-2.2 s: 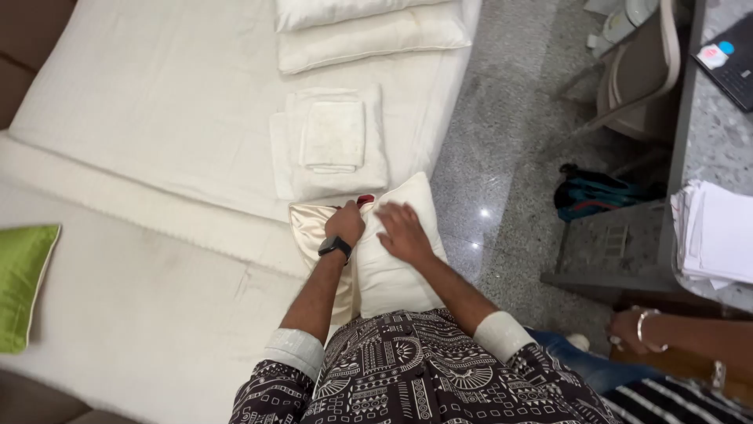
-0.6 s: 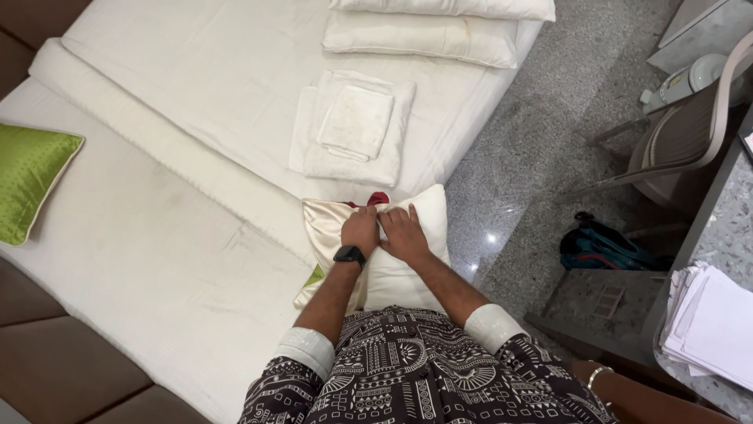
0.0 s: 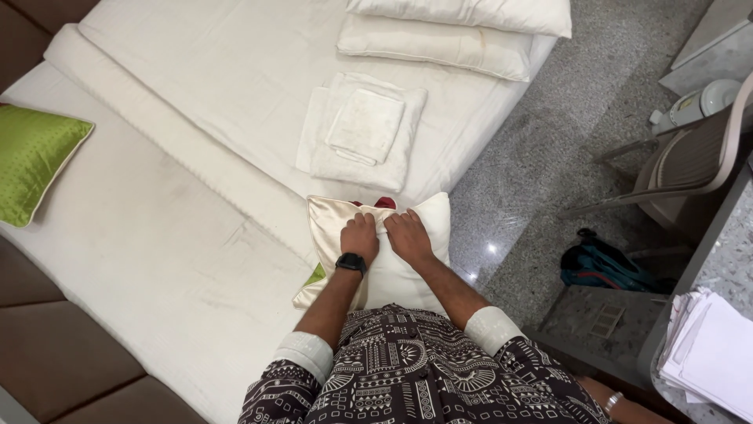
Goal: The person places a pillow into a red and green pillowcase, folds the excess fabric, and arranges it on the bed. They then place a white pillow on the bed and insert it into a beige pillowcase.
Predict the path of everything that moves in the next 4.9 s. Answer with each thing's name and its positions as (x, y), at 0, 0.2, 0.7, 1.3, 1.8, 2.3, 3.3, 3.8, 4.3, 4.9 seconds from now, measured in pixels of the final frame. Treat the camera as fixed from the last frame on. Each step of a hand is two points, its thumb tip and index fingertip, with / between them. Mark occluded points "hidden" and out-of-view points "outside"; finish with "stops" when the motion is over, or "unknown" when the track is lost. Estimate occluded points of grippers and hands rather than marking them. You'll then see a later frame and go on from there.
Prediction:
small white square cushion: (407, 257) (407, 252) (404, 252) (402, 252) (401, 254) (397, 251) (392, 239) (393, 231) (396, 240) (400, 237)
red and green cushion cover with beige back: (337, 244) (334, 241) (334, 244) (332, 243) (333, 245) (325, 237) (319, 237) (320, 237) (320, 238) (328, 243)
left hand: (371, 234)/(367, 225) (366, 230)/(363, 224) (376, 240)/(373, 229) (368, 236)/(364, 227) (374, 240)/(371, 229) (358, 228)/(355, 219) (350, 220)/(347, 209) (356, 217)/(355, 212) (349, 218)/(345, 206) (358, 217)/(358, 210)
right hand: (389, 230)/(389, 226) (387, 229)/(387, 225) (384, 226)/(383, 224) (377, 238)/(376, 221) (382, 226)/(383, 226) (382, 221)/(383, 222) (375, 216)/(376, 218) (364, 228)/(365, 211) (377, 220)/(378, 221) (365, 226)/(370, 213)

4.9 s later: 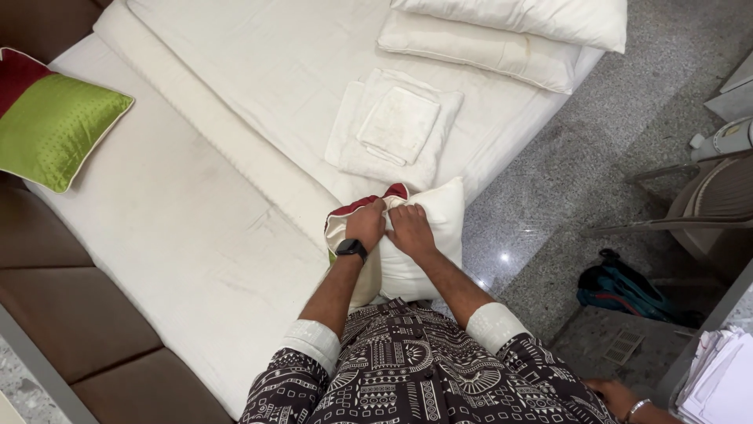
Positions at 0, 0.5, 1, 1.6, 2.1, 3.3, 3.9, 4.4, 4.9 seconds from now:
red and green cushion cover with beige back: (348, 241) (347, 236) (352, 242) (354, 242) (356, 248) (360, 251) (357, 248) stops
left hand: (380, 218)/(381, 211) (378, 215)/(375, 200) (380, 216)/(380, 211) (372, 217)/(367, 204) (375, 219)/(376, 210) (375, 219)/(378, 210) (378, 220)/(376, 207) (365, 217)/(363, 207) (372, 213)/(377, 198)

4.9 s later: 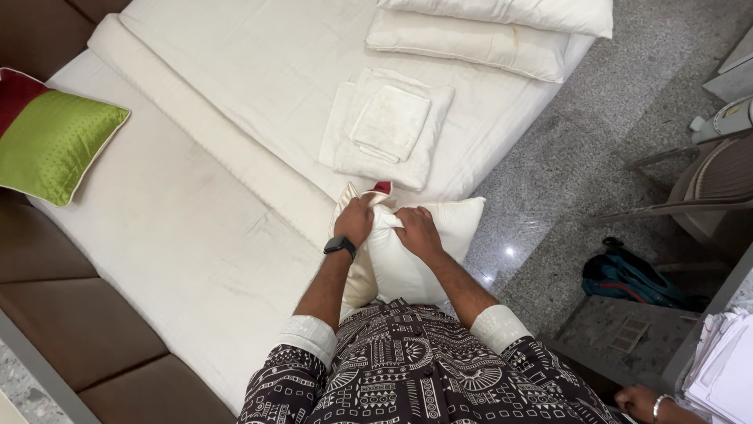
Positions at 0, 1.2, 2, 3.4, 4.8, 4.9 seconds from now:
small white square cushion: (418, 250) (321, 225) (276, 167) (279, 136) stops
red and green cushion cover with beige back: (353, 249) (343, 265) (326, 247) (324, 212) (301, 202) (317, 197)
left hand: (369, 212)/(374, 196) (336, 238)/(342, 220) (333, 210)/(336, 194) (337, 191)/(332, 194) (361, 211)/(351, 220) (373, 219)/(363, 217)
right hand: (397, 226)/(396, 217) (377, 167)/(375, 155) (357, 217)/(359, 192) (349, 196)/(349, 189) (310, 151)/(310, 143) (343, 134)/(340, 128)

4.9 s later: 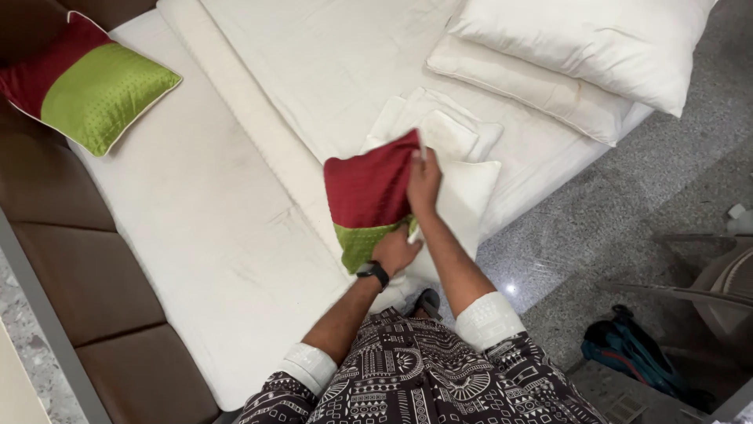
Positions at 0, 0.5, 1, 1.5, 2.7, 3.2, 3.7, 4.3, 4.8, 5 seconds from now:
red and green cushion cover with beige back: (371, 210) (386, 217) (390, 215) (394, 213) (401, 214) (398, 197) (400, 212) (391, 226) (391, 233) (391, 234)
left hand: (420, 243)/(408, 238) (432, 253)/(422, 234) (412, 256)/(393, 276) (407, 244)/(400, 237) (394, 234)/(380, 231) (361, 201)/(363, 205) (400, 227)/(392, 209) (390, 204)/(384, 169) (386, 190)/(378, 169) (389, 198)/(380, 186)
right hand: (415, 155)/(412, 148) (412, 227)/(423, 230) (424, 224)/(425, 221) (434, 220)/(433, 214) (443, 218)/(443, 212) (432, 176)/(431, 167) (451, 208)/(454, 197) (424, 236)/(417, 223) (419, 240)/(419, 244) (428, 216)/(423, 230)

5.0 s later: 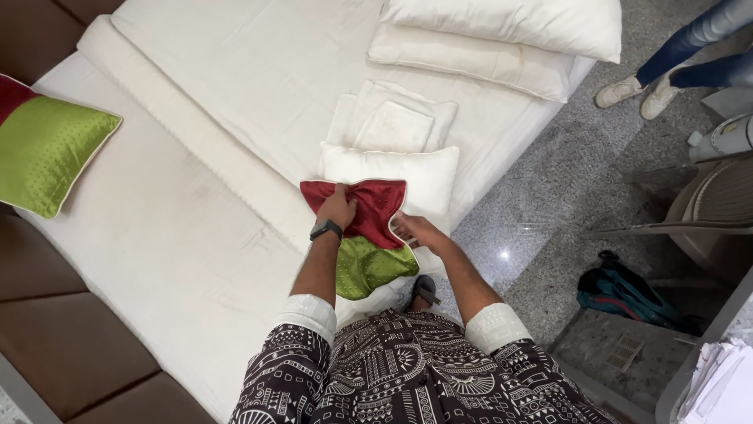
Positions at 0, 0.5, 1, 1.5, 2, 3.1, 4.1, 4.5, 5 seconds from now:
red and green cushion cover with beige back: (365, 234) (372, 229) (383, 200) (370, 208) (371, 212) (376, 214) (378, 208) (383, 203) (368, 209)
left hand: (355, 200)/(345, 189) (361, 191)/(353, 187) (408, 176)/(399, 144) (404, 252)/(391, 250) (399, 266)/(389, 267) (362, 197)/(360, 166) (379, 169)/(369, 168) (376, 154)/(366, 157) (404, 210)/(414, 183)
right hand: (397, 210)/(395, 224) (417, 214)/(412, 214) (438, 195)/(442, 204) (407, 227)/(409, 228) (419, 221)/(421, 226) (410, 235)/(407, 201) (399, 231)/(402, 205) (396, 230)/(403, 203) (401, 235)/(403, 211)

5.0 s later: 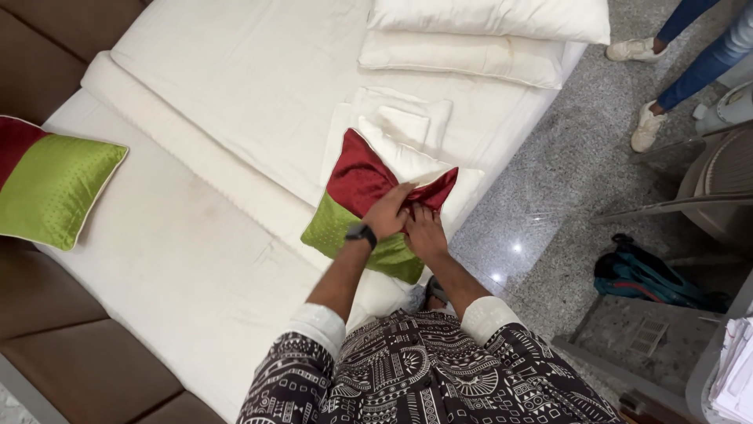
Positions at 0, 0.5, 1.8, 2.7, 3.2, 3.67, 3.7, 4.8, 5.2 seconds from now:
red and green cushion cover with beige back: (371, 212) (365, 215) (375, 230) (384, 230) (377, 220) (381, 220) (381, 221) (381, 232) (383, 232)
left hand: (406, 211)/(415, 183) (384, 219)/(389, 192) (326, 198)/(321, 197) (350, 210)/(344, 215) (349, 176)/(328, 144) (348, 216)/(330, 191) (347, 215)/(332, 193) (345, 236)/(343, 237) (371, 232)/(361, 224)
right hand: (406, 235)/(406, 212) (395, 218)/(397, 200) (412, 218)/(422, 211) (425, 195)/(433, 195) (428, 202)/(438, 183) (417, 203)/(441, 172) (412, 205)/(437, 169) (414, 217)/(440, 186) (437, 209)/(441, 184)

